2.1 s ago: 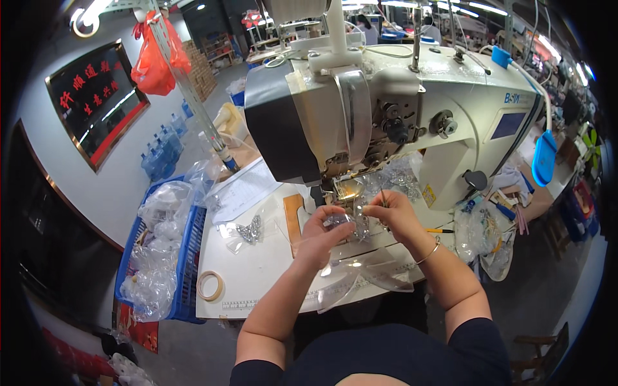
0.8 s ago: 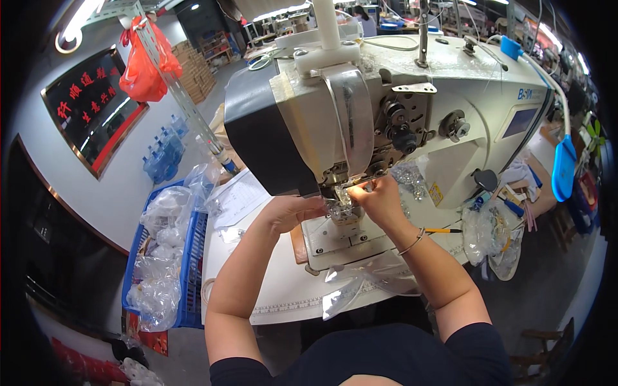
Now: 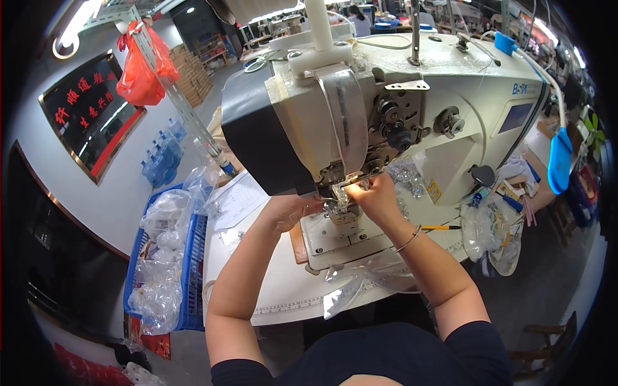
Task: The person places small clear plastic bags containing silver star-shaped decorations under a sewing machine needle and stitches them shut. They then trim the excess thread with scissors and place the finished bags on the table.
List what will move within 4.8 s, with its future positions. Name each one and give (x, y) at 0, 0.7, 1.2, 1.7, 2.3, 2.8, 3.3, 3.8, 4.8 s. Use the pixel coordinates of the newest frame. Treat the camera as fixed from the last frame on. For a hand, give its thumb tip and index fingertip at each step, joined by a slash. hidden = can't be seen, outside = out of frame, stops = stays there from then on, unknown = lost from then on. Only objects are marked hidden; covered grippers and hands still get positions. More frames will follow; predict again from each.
silver rhinestone decoration on clear plastic: (337, 203) (348, 261) (335, 276) (336, 279) (327, 271) (326, 274) (324, 282) (295, 276) (318, 282)
thread snips: (360, 179) (405, 229) (370, 267) (349, 274) (357, 276) (351, 272) (361, 258) (351, 296) (364, 256)
left hand: (321, 193)/(324, 186) (338, 269)/(335, 255) (330, 286)/(324, 276) (329, 293)/(321, 278) (320, 292)/(332, 294) (324, 291)/(340, 296) (320, 287)/(324, 278) (289, 283)/(286, 262) (297, 282)/(291, 268)
right hand: (350, 187)/(356, 190) (399, 236)/(399, 221) (381, 274)/(379, 256) (360, 280)/(353, 268) (370, 285)/(365, 271) (359, 278)/(352, 268) (369, 265)/(365, 253) (329, 294)/(322, 270) (370, 246)/(336, 249)

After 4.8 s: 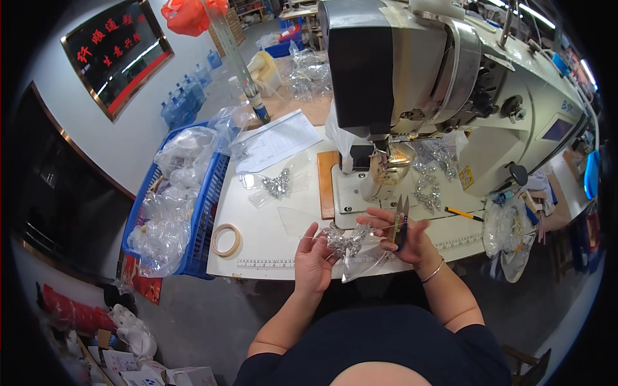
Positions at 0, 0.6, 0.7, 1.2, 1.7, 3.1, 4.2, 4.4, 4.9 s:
silver rhinestone decoration on clear plastic: (345, 241) (351, 238) (353, 237) (300, 198) (274, 176) (274, 184) stops
thread snips: (400, 222) (407, 219) (407, 219) (413, 218) (432, 228) (413, 229) (426, 211) (418, 203) (428, 221)
silver rhinestone decoration: (428, 194) (428, 194) (428, 194) (428, 194) (428, 194) (428, 194) (428, 194) (419, 194) (385, 226)
clear plastic piece: hidden hidden hidden hidden hidden (398, 241) (351, 244) (357, 215) (380, 261)
left hand: (321, 238)/(315, 223) (344, 244)/(335, 225) (346, 243)/(336, 225) (295, 205)/(285, 193) (270, 178)/(260, 176) (386, 242)/(385, 233) (328, 237)/(330, 231) (338, 238)/(339, 224) (355, 260)/(357, 255)
right hand: (410, 211)/(370, 210) (388, 217)/(380, 211) (389, 217)/(382, 211) (400, 213)/(393, 211) (427, 216)/(421, 215) (408, 238)/(412, 226) (412, 219)/(414, 210) (416, 211)/(420, 198) (404, 230)/(409, 223)

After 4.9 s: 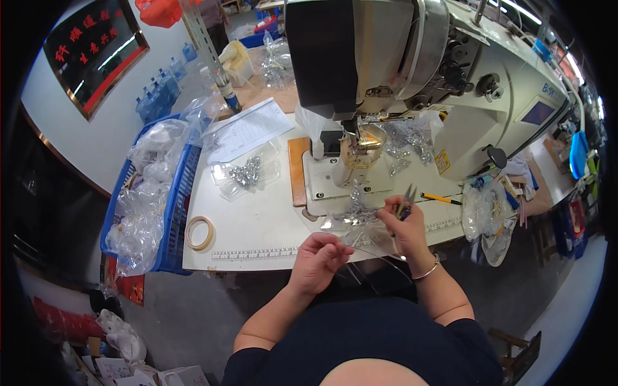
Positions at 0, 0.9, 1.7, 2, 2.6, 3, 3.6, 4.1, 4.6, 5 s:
thread snips: (405, 206) (367, 224) (372, 222) (371, 222) (373, 221) (373, 222) (372, 223) (375, 221) (372, 221) (363, 226)
silver rhinestone decoration: (360, 211) (344, 227) (344, 230) (345, 229) (346, 231) (345, 231) (347, 230) (349, 227) (344, 230) (343, 234)
clear plastic piece: (355, 247) (343, 241) (343, 248) (342, 248) (344, 249) (345, 249) stops
left hand: (330, 246)/(331, 242) (338, 240)/(338, 226) (334, 237)/(333, 225) (335, 236)/(333, 225) (336, 237)/(336, 225) (338, 238)/(336, 226) (339, 236)/(337, 225) (345, 237)/(341, 222) (324, 228)/(334, 221) (336, 236)/(340, 226)
right hand: (380, 215)/(385, 208) (353, 241)/(349, 233) (352, 230)/(356, 233) (353, 231)/(356, 234) (353, 229)/(355, 234) (354, 228)/(355, 235) (354, 233)/(355, 233) (352, 231)/(359, 230) (349, 235)/(354, 234) (343, 243)/(350, 241)

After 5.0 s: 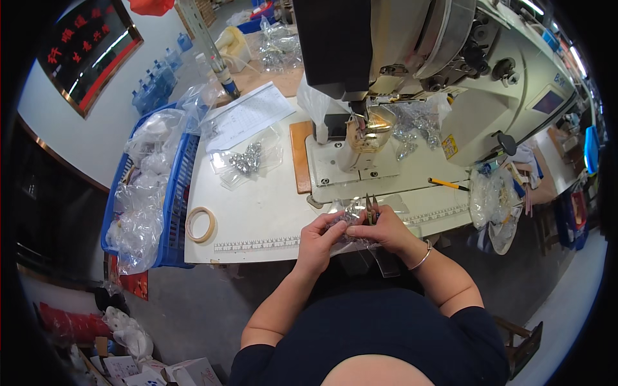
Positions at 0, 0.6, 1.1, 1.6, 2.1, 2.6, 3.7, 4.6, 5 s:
thread snips: (371, 212) (376, 210) (374, 214) (377, 198) (369, 207) (374, 205) (370, 214) (365, 219) (364, 222)
clear plastic piece: (355, 241) (351, 243) (349, 239) (346, 216) (345, 220) (346, 217) stops
left hand: (342, 224)/(346, 213) (338, 224)/(342, 216) (340, 225)/(342, 217) (347, 232)/(342, 222) (337, 225)/(345, 207) (327, 221)/(346, 207) (336, 227)/(343, 210) (337, 230)/(344, 213) (346, 236)/(344, 215)
right hand: (350, 231)/(357, 229) (359, 220)/(360, 229) (358, 234)/(363, 226) (355, 213)/(357, 201) (350, 215)/(353, 212) (356, 211)/(358, 209) (354, 216)/(360, 211) (358, 224)/(360, 212) (357, 225)/(360, 216)

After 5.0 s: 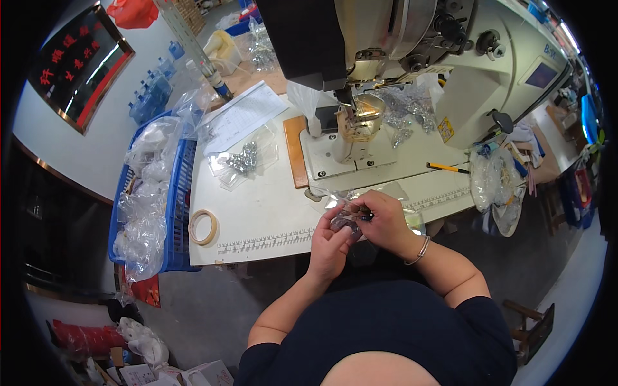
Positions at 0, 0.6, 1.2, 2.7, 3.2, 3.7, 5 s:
thread snips: (361, 212) (362, 214) (372, 197) (401, 186) (427, 176) stops
silver rhinestone decoration: (346, 224) (345, 221) (348, 213) (340, 211) (354, 219) (355, 219) (335, 203)
clear plastic piece: (339, 207) (339, 206) (349, 197) (350, 205) (363, 207) (364, 205) (343, 217)
left hand: (345, 227)/(342, 206) (352, 225)/(342, 207) (347, 225)/(338, 205) (338, 213)/(336, 202) (355, 222)/(352, 202) (356, 218)/(354, 198) (333, 203)/(330, 189)
right hand: (356, 216)/(357, 207) (357, 218)/(356, 207) (351, 219)/(352, 199) (384, 189)/(387, 177) (368, 220)/(366, 183) (367, 214)/(376, 158) (381, 182)/(387, 154)

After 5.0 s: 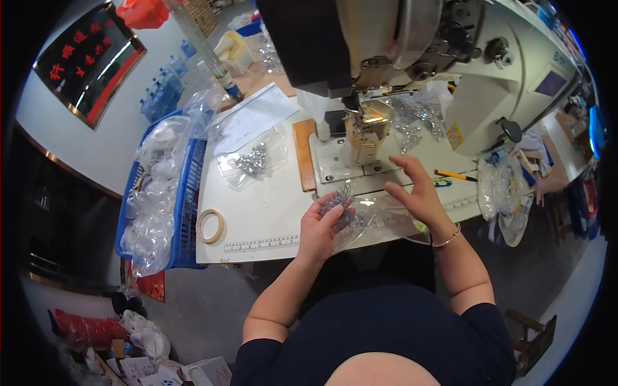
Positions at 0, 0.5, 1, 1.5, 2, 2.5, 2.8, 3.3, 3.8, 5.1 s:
clear plastic piece: (348, 222) (348, 219) (349, 222) (349, 227) (361, 229) (346, 221) (347, 216) (352, 217) (350, 219) (346, 218)
left hand: (339, 207)/(336, 194) (332, 207)/(328, 193) (340, 209)/(335, 195) (329, 215)/(327, 198) (341, 219)/(347, 209) (344, 219)/(345, 199) (344, 213)/(339, 198) (331, 208)/(345, 195) (322, 209)/(343, 194) (327, 212)/(345, 197)
right hand: (386, 188)/(394, 160) (367, 215)/(366, 204) (357, 216)/(359, 203) (357, 233)/(360, 207) (366, 210)/(356, 212) (364, 214)/(359, 215) (384, 182)/(378, 175) (362, 202)/(369, 198) stops

